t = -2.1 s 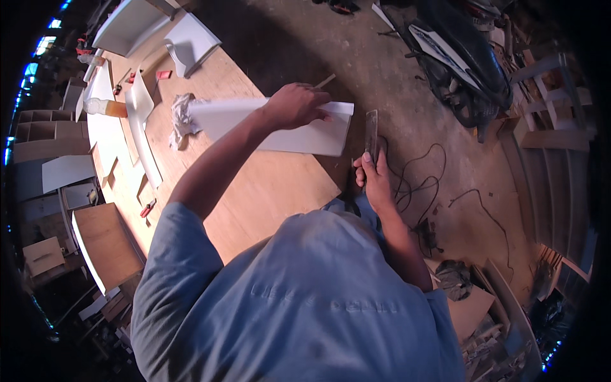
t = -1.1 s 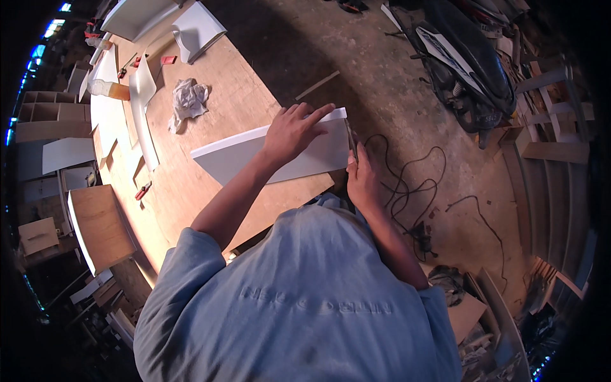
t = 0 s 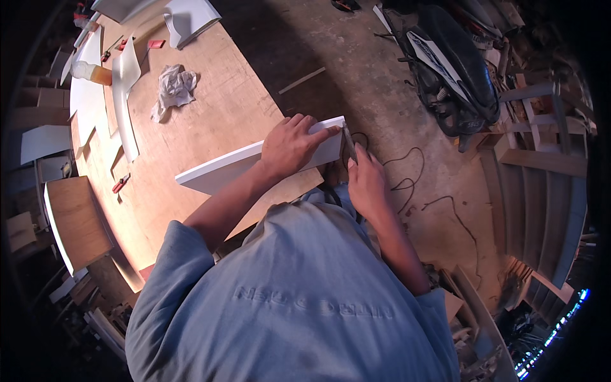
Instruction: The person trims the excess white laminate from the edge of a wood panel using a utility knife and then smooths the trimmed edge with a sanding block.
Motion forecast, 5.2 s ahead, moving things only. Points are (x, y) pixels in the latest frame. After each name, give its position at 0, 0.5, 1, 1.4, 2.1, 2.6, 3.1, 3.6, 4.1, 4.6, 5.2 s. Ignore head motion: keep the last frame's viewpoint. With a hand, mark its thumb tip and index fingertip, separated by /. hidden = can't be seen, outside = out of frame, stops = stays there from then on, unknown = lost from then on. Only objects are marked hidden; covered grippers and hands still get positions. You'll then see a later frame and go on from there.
white laminated wood panel: (263, 159) (262, 169) (274, 189) (283, 197) (286, 205) (288, 205) (285, 206) (286, 209) (282, 207) (267, 167) (269, 168)
flat metal trimming blade: (349, 145) (356, 152) (374, 188) (380, 207) (381, 217) (374, 210) (364, 188) (353, 169) (350, 159) (330, 132) (330, 130)
thin white laminate strip: hidden hidden hidden hidden hidden (374, 195) (375, 179) (371, 163) (366, 158) (346, 138) (339, 141)
left hand: (314, 140)/(335, 130) (321, 152)/(341, 137) (332, 181)/(353, 157) (341, 202)/(362, 178) (341, 211)/(355, 183) (343, 217)/(351, 199) (343, 219)/(352, 198) (345, 220)/(354, 199) (348, 210)/(355, 196) (329, 188)/(332, 174) (315, 123)/(311, 117)
right hand: (353, 160)/(356, 143) (359, 165)/(362, 149) (374, 201)/(376, 185) (381, 222)/(382, 206) (385, 230)/(383, 212) (375, 218)/(377, 218) (362, 189)/(366, 198) (350, 171)/(357, 178) (338, 166)/(346, 165) (326, 143)/(329, 128) (334, 141)/(332, 129)

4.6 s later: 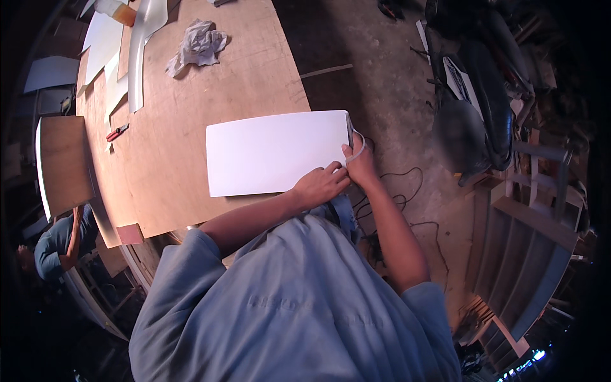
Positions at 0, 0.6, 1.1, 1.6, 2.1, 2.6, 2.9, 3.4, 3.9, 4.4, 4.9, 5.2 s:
white laminated wood panel: (279, 154) (280, 155) (278, 156) (277, 158) (277, 157) (279, 157) (278, 153) (278, 151) (276, 152) (277, 149) (317, 119) (310, 141)
flat metal trimming blade: (350, 136) (352, 135) (357, 141) (357, 128) (373, 142) (364, 122) (366, 112) (384, 139) (361, 105) (365, 111) (402, 79) (410, 109)
thin white laminate strip: (362, 145) (356, 146) (362, 153) (359, 135) (325, 95) hidden hidden hidden hidden hidden hidden hidden
left hand: (335, 192)/(342, 179) (339, 123)/(336, 115) (340, 129)/(339, 121) (341, 136)/(345, 122) (342, 131)/(343, 122) (337, 125)/(336, 118) (334, 120)/(332, 114) (349, 117)/(334, 114) (308, 120)/(288, 113) (240, 172)/(254, 166) (290, 95)/(293, 109) (302, 118)/(303, 135)
right hand: (343, 145)/(350, 131) (353, 147)/(354, 134) (358, 152)/(358, 146) (359, 131)/(357, 137) (371, 139)/(373, 144) (348, 124)/(356, 119) (347, 120)/(351, 119) (365, 147)/(370, 144) (343, 116)/(346, 114) (363, 142)/(357, 133) (386, 82)/(378, 70) (373, 125)/(384, 89)

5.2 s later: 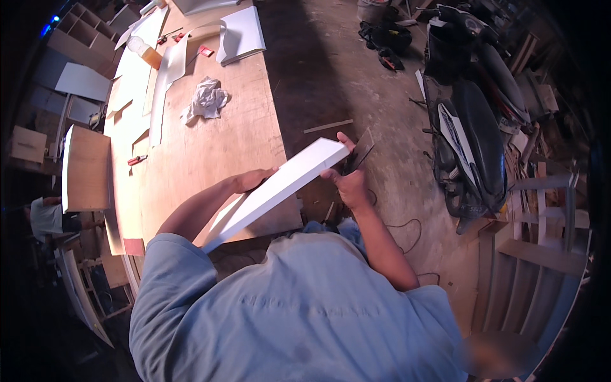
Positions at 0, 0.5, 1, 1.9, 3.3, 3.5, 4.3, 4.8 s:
white laminated wood panel: (279, 187) (250, 187) (252, 184) (250, 196) (253, 207) (255, 213) (266, 225) (265, 226)
flat metal trimming blade: (357, 156) (336, 174) (345, 199) (327, 191) (336, 206) (338, 215) (339, 241) (339, 229)
left hand: (279, 168)/(283, 183) (286, 192)/(299, 159) (295, 176)/(320, 160) (293, 186)/(317, 173) (304, 210)/(320, 195) (307, 217)/(324, 202) (311, 234)/(333, 216) (311, 236)/(318, 216)
right hand: (318, 172)/(336, 141) (308, 179)/(322, 168) (338, 204)/(341, 190) (325, 201)/(329, 179) (334, 216)/(339, 200) (335, 224)/(339, 209) (338, 246)/(341, 242) (332, 225)/(336, 232)

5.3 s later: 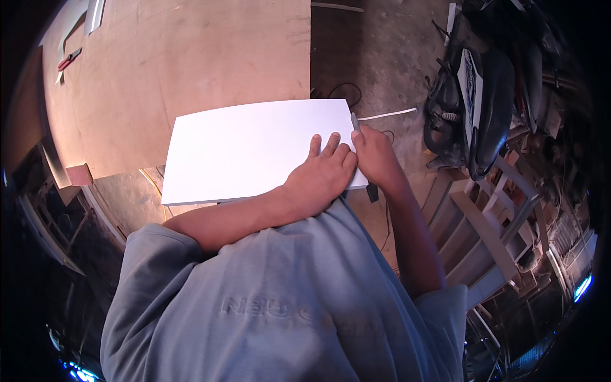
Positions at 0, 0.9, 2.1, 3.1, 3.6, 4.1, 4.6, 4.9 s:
white laminated wood panel: (263, 151) (260, 148) (266, 109) (265, 96) (262, 96) (261, 110) (262, 122) (258, 121)
flat metal trimming blade: (361, 143) (347, 118) (363, 102) (378, 98) (378, 94) (389, 128) (385, 154) (389, 159)
thin white laminate strip: hidden hidden hidden hidden (387, 65) (382, 80) (385, 98) (368, 86)
left hand: (334, 173)/(344, 155) (231, 117)/(195, 101) (338, 91)/(357, 73) (356, 78)/(371, 73) (360, 78)/(371, 73) (359, 107)/(371, 98) (362, 132)/(375, 119) (359, 138)/(377, 124)
right hand: (356, 131)/(357, 138) (332, 117)/(341, 118) (362, 100)/(379, 77) (374, 110)/(384, 89) (375, 103)/(384, 81) (386, 139)/(389, 115) (385, 161)/(383, 148) (388, 167)/(385, 158)

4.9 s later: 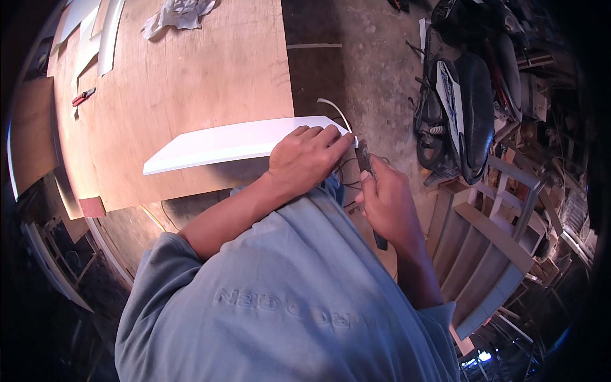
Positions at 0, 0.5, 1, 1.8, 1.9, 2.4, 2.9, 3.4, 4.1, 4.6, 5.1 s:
white laminated wood panel: (250, 144) (249, 144) (252, 148) (245, 144) (247, 141) (219, 103) (211, 106) (209, 111) stops
flat metal trimming blade: (366, 167) (364, 168) (361, 175) (397, 165) (400, 163) (381, 133) (350, 125) (384, 133) (357, 95) (302, 221) (195, 270)
thin white laminate strip: (337, 109) (349, 113) (350, 120) (363, 129) (352, 117) hidden hidden hidden hidden hidden hidden
left hand: (337, 154)/(350, 138) (337, 156)/(350, 136) (337, 166)/(342, 156) (336, 162)/(339, 152) (337, 157)/(337, 147) (207, 121)/(207, 106) (222, 137)/(214, 120) (358, 100)/(352, 102) (273, 85)/(298, 90) (249, 243)/(255, 225) (187, 276)/(183, 262)
right hand: (365, 173)/(363, 167) (361, 178)/(363, 172) (361, 184)/(364, 184) (383, 163)/(386, 156) (386, 151)/(388, 145) (370, 142)/(395, 114) (344, 139)/(356, 110) (375, 116)/(354, 124) (341, 79)/(333, 105) (284, 223)/(295, 226) (161, 254)/(165, 237)

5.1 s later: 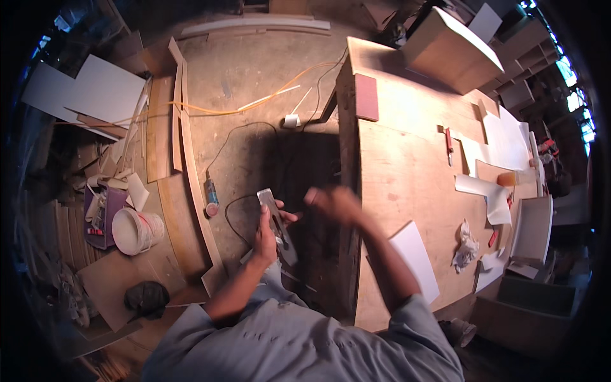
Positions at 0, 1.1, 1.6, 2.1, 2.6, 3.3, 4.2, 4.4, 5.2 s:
flat metal trimming blade: (277, 225) (365, 322) (361, 319) (360, 325) (360, 326) (359, 323) (356, 316) stops
red sanding block: (367, 97) outside (341, 349) (345, 344) (344, 343) (349, 363) (345, 347) (346, 348) (352, 345)
left hand: (270, 209)/(286, 207) (356, 336)/(375, 335) (347, 326)/(366, 331) (351, 335)/(366, 334) (352, 335)/(368, 332) (350, 331)/(365, 334) (338, 318)/(360, 326) stops
right hand: (317, 192)/(321, 196) outside (342, 355)/(344, 340) (341, 354)/(350, 339) (340, 352)/(349, 337) (346, 369)/(355, 354) (338, 336)/(351, 344) stops

